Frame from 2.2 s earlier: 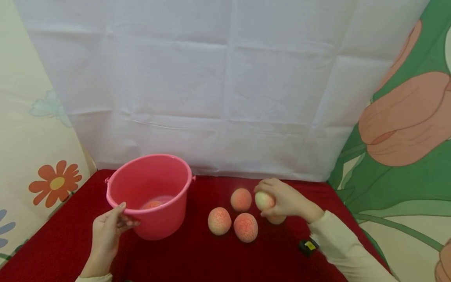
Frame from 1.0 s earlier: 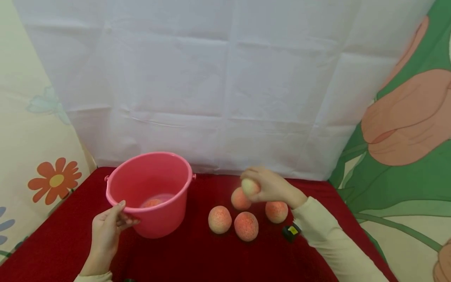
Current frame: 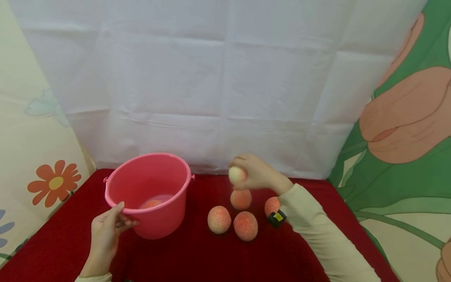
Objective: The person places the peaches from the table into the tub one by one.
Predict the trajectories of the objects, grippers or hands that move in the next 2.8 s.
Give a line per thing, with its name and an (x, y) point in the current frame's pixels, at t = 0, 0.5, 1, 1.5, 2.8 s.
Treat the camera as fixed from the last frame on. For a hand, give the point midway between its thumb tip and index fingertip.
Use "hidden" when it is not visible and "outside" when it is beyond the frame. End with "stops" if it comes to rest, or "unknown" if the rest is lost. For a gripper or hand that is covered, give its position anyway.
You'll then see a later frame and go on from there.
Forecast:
pale yellow peach: (238, 175) (231, 171) (222, 169) (212, 166) hidden
right hand: (233, 179) (226, 175) (216, 174) (205, 172) unknown

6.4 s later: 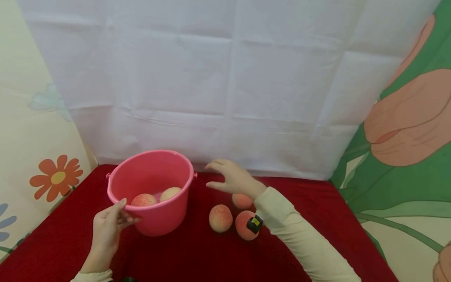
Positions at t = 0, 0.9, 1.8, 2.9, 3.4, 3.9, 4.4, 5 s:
pink-red peach: hidden (276, 211) (276, 211) (276, 208) (276, 209) (276, 208) (278, 204) (281, 197)
right hand: (206, 179) (232, 187) (259, 199) (270, 211) (271, 213) (272, 212) (274, 207) (279, 200)

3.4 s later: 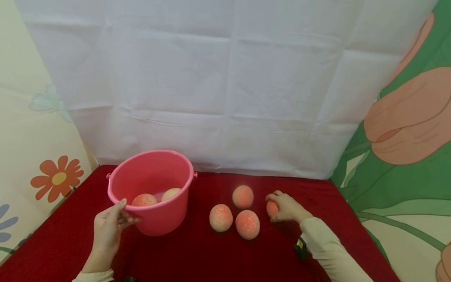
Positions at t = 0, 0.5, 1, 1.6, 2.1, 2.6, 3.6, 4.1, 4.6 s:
pink-red peach: (276, 208) (276, 207) (278, 203) (281, 196) (283, 185) (285, 178) (284, 170) (276, 166) (267, 164)
right hand: (271, 212) (272, 211) (274, 206) (279, 200) (279, 187) (282, 180) (280, 172) (271, 169) (262, 167)

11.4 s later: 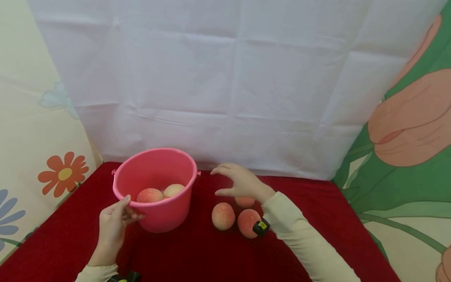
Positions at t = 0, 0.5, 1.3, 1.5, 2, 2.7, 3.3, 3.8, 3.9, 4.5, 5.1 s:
large pink-red peach: (249, 223) (249, 223) (249, 223) (249, 223) (249, 223) (249, 223) (249, 224) (249, 224) (249, 224) (250, 220) (253, 210)
right hand: (214, 185) (228, 194) (240, 204) (243, 206) (250, 213) (247, 228) (246, 228) (246, 228) (246, 228) (248, 224) (251, 211)

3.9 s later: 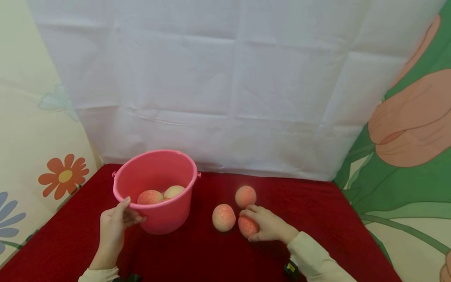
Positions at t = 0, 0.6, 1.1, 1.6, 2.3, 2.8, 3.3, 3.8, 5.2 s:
large pink-red peach: (249, 226) (251, 222) (253, 211) (253, 199) (245, 188) (242, 181) (240, 175) (237, 169) (210, 161)
right hand: (247, 229) (249, 226) (251, 213) (250, 201) (241, 193) (238, 184) (237, 177) (233, 171) (206, 164)

